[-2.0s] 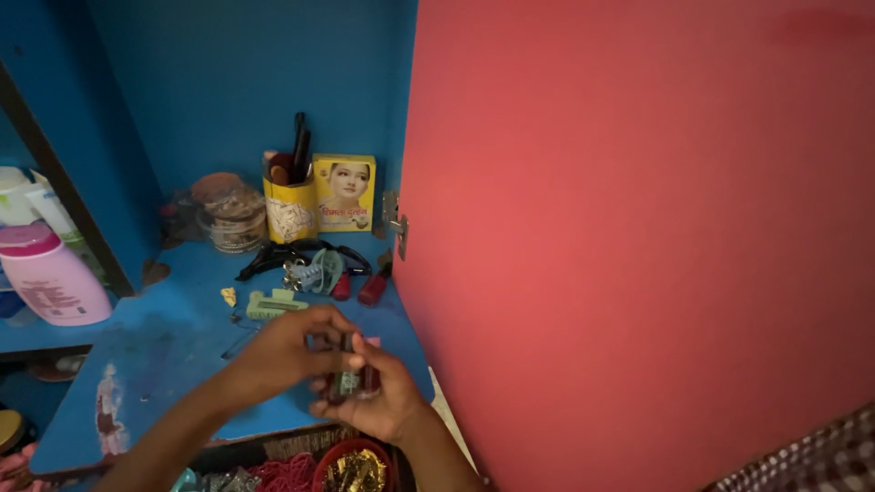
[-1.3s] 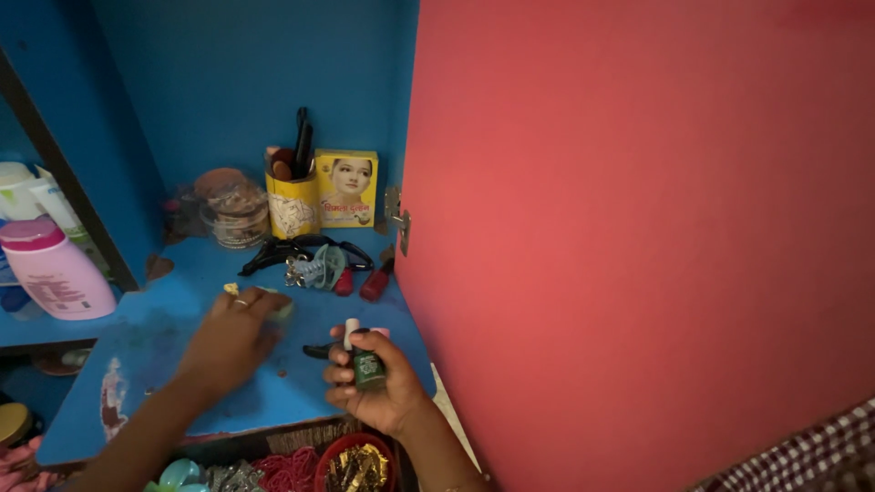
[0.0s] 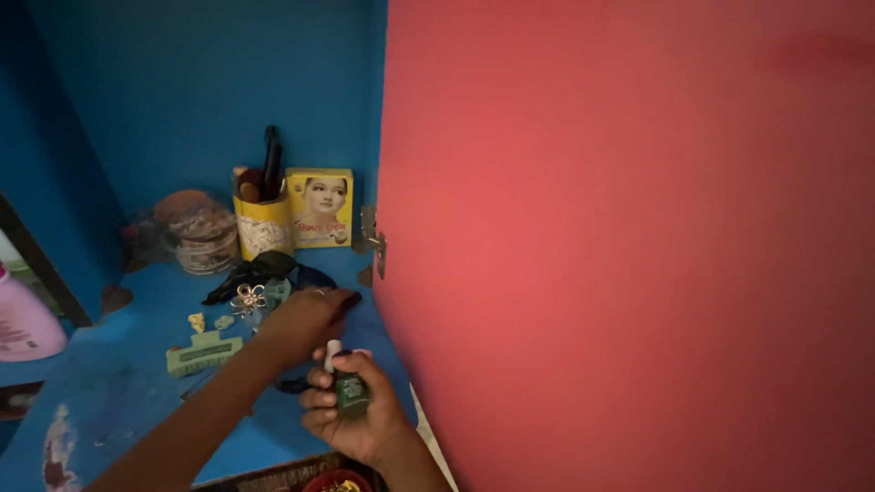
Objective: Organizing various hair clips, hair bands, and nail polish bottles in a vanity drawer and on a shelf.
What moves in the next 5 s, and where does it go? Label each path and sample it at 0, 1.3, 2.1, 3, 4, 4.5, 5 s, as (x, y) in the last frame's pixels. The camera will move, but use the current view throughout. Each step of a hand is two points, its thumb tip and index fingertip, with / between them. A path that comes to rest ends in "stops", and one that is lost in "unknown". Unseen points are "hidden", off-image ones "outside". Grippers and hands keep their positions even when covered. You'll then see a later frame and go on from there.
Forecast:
green nail polish bottle: (351, 390) (294, 445) (353, 466) (346, 481) outside outside outside
red nail polish with white cap: (334, 355) (319, 395) (362, 414) (346, 423) outside outside outside
red nail polish with pink cap: (362, 354) (338, 411) (379, 430) (364, 438) outside outside outside
maroon nail polish with black cap: (342, 310) (273, 409) (325, 441) (306, 460) outside outside outside
crimson nail polish with silver cap: (320, 312) (320, 312) (379, 304) (265, 408) outside outside outside
left hand: (334, 322)/(351, 293) (319, 435)/(291, 399) (394, 318)/(381, 265) (275, 375)/(288, 356) (194, 490)/outside outside/(230, 491) (223, 485)/(198, 484)
right hand: (339, 360)/(324, 358) (307, 408)/(291, 402) (339, 430)/(333, 410) (329, 445)/(313, 436) outside outside outside

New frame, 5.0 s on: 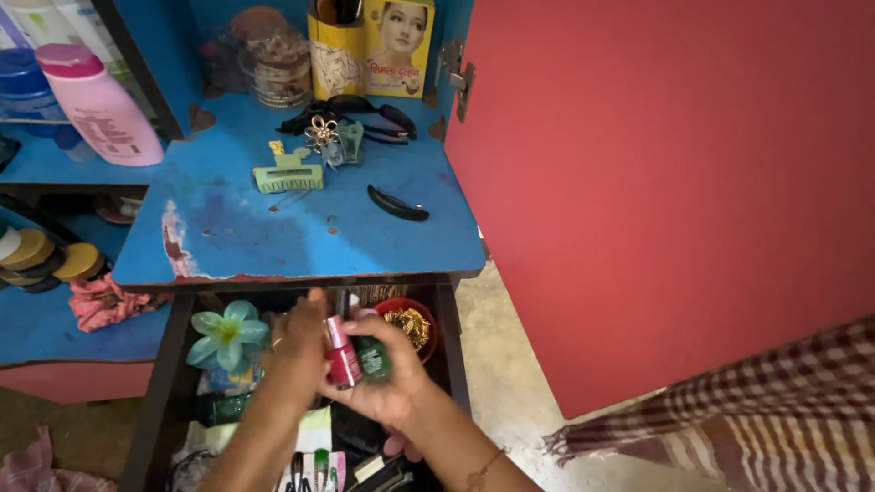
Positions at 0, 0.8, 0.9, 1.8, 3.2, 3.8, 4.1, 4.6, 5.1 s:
green nail polish bottle: (372, 355) (481, 366) (485, 366) (473, 353) (437, 376) (445, 383) (444, 381) (451, 375) (451, 378)
red nail polish with white cap: (354, 306) hidden hidden (465, 290) (451, 307) (447, 314) (445, 313) stops
red nail polish with pink cap: (413, 316) (489, 318) (494, 316) (476, 302) (459, 329) (460, 332) (458, 331) (466, 324) (457, 326)
maroon nail polish with black cap: (383, 323) (466, 306) (471, 306) (447, 291) (412, 328) (408, 338) (405, 334) (414, 325) (367, 284)
crimson nail polish with silver cap: (340, 357) (451, 356) (455, 355) (440, 346) (372, 286) (400, 284) (414, 283) (438, 282) (438, 282)
left hand: (318, 297)/(293, 299) (408, 330)/(417, 298) (399, 336)/(411, 296) (359, 336)/(361, 311) (364, 290)/(353, 278) (420, 295)/(438, 266) (415, 312)/(438, 271) (387, 320)/(411, 290) (342, 300)/(343, 274)
right hand: (353, 327)/(352, 312) (466, 326)/(453, 299) (469, 325)/(458, 297) (449, 317)/(427, 302) (423, 344)/(426, 303) (425, 348)/(426, 316) (425, 350)/(424, 315) (432, 342)/(431, 308) (425, 346)/(423, 316)

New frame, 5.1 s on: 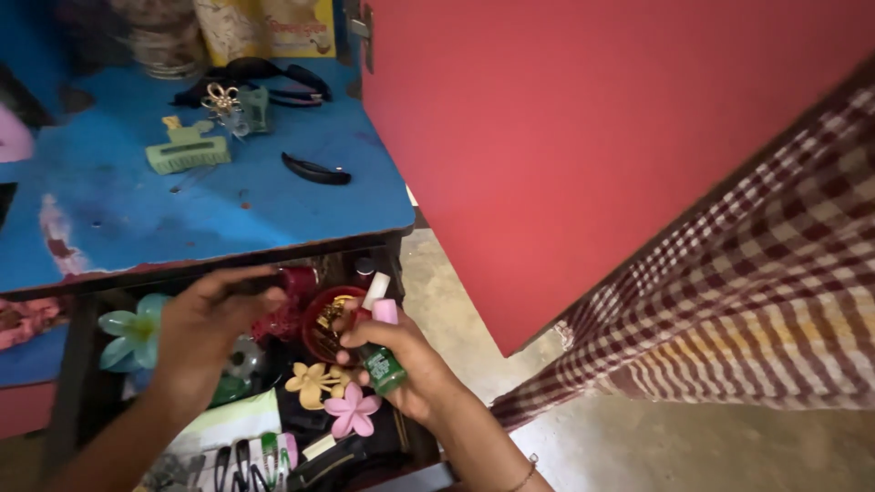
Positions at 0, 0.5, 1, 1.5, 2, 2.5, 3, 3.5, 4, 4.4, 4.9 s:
green nail polish bottle: (383, 368) (371, 390) (366, 419) (371, 436) (373, 444) (372, 435) (372, 440) (364, 439) (360, 429) (343, 395) (309, 371)
red nail polish with white cap: (373, 297) (350, 315) (333, 342) (327, 357) (327, 362) (339, 345) (286, 288) (313, 286) stops
red nail polish with pink cap: (386, 314) (366, 333) (348, 361) (344, 376) (344, 387) (351, 372) (347, 377) (344, 376) (351, 370) (359, 336) (316, 319)
maroon nail polish with black cap: (290, 282) (325, 277) (326, 273) (328, 277) (341, 283) stops
left hand: (263, 301)/(264, 274) (328, 289)/(325, 264) (314, 280)/(304, 264) (321, 284)/(314, 269) (340, 291)/(328, 280) (311, 319)/(329, 327) (245, 296)/(255, 294) (310, 292)/(307, 270) (292, 321)/(295, 288) (272, 328)/(270, 324) (299, 335)/(314, 340)
right hand: (352, 338)/(351, 308) (336, 362)/(328, 333) (323, 401)/(308, 375) (332, 428)/(324, 386) (330, 441)/(332, 423) (326, 417)/(318, 380) (330, 428)/(312, 374) (326, 424)/(309, 371) (322, 411)/(312, 373) (338, 374)/(328, 356) (308, 360)/(290, 329)

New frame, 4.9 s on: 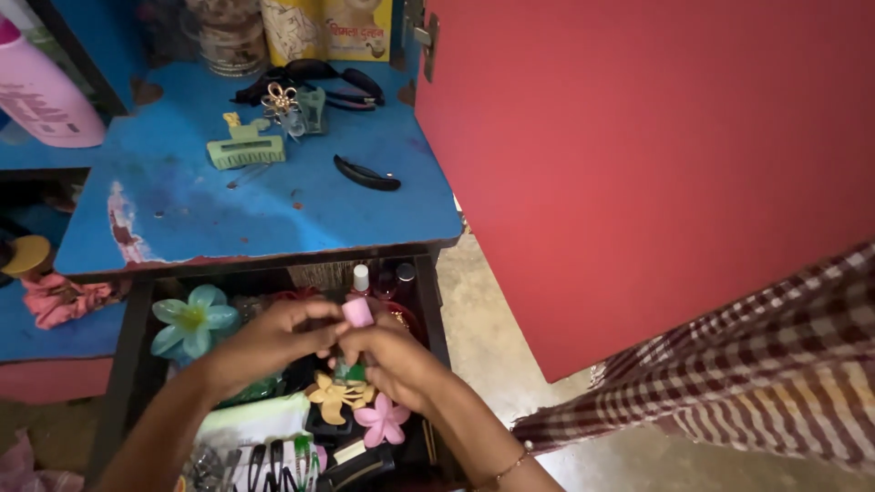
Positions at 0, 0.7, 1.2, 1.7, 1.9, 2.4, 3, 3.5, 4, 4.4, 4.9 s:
green nail polish bottle: (351, 368) (318, 292) (327, 280) stops
red nail polish with pink cap: (358, 316) (362, 336) (356, 331) (361, 329) (361, 322) (332, 303) (336, 294) stops
yellow flower claw clip: (338, 396) (338, 396) (338, 396) (338, 396) (338, 396) (338, 396) (338, 396) (352, 392) (381, 332) (459, 316) (442, 337)
left hand: (340, 330)/(352, 335) (313, 301)/(303, 276) (326, 295)/(341, 297) (343, 312)/(358, 309) (354, 314)/(360, 317) (336, 311)/(326, 289) (310, 330)/(313, 313) (348, 427)/(350, 353) (373, 360)/(362, 298) (358, 372)/(368, 366) (371, 428)/(373, 391)
right hand: (347, 355)/(330, 323) (340, 351)/(347, 350) (345, 353)/(362, 319) (337, 348)/(369, 313) (336, 343)/(376, 308) (341, 372)/(358, 369) (363, 366)/(352, 349) (394, 371)/(377, 351) (401, 283)/(362, 306) (484, 286)/(464, 284) (451, 294)/(439, 305)

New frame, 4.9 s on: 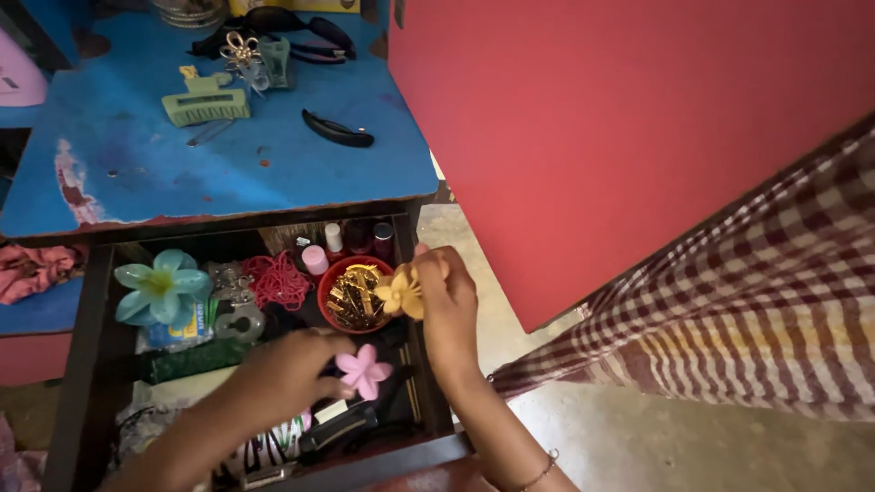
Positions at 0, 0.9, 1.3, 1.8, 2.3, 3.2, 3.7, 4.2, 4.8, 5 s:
yellow flower claw clip: (406, 290) (400, 308) (398, 306) (382, 292) (260, 305) (143, 299) (95, 298) (103, 302) (200, 295) (243, 279)
black claw clip: hidden hidden (313, 353) (316, 356) (281, 370) stops
left hand: (351, 394)/(353, 359) (334, 401)/(361, 369) (314, 380)/(339, 341) (309, 364)/(330, 328) (247, 301)/(257, 298) (107, 308)/(118, 291) (52, 306)/(71, 293) (64, 310)/(83, 298) (176, 297)/(175, 276) (224, 274)/(225, 251)
right hand: (426, 255)/(415, 268) (405, 267)/(396, 286) (406, 267)/(400, 287) (393, 264)/(399, 269) (372, 334)/(362, 318) (315, 377)/(268, 330) (180, 360)/(196, 285) (206, 348)/(203, 316) (258, 324)/(253, 312) (281, 352)/(279, 340)

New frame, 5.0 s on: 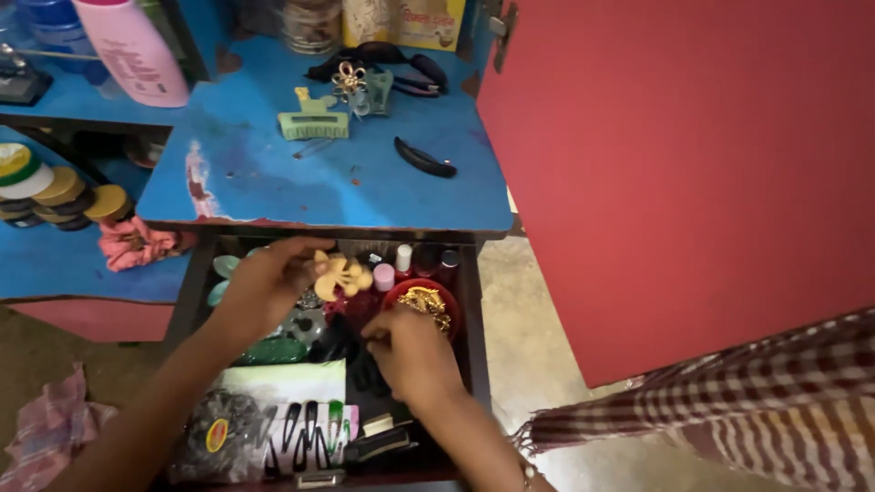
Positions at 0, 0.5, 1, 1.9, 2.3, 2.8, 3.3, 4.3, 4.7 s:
light green claw clip: (313, 123) (313, 123) (313, 123) (313, 123) (313, 123) (321, 129) (340, 301) (433, 428) (443, 438)
yellow flower claw clip: (340, 276) (357, 285) stops
left hand: (325, 269)/(327, 247) (352, 273)/(342, 256) (407, 370)/(408, 362) (366, 248)/(370, 233) (312, 149)/(303, 120) (314, 151)/(306, 115) (325, 310)/(320, 280) (421, 426)/(444, 407) (425, 405)/(430, 386)
right hand: (368, 351)/(365, 338) (411, 364)/(401, 358) (434, 409)/(419, 397) (402, 232)/(400, 227) (398, 195)/(395, 173) (388, 201)/(385, 176) (430, 274)/(417, 264) (452, 431)/(463, 403) (457, 413)/(471, 408)

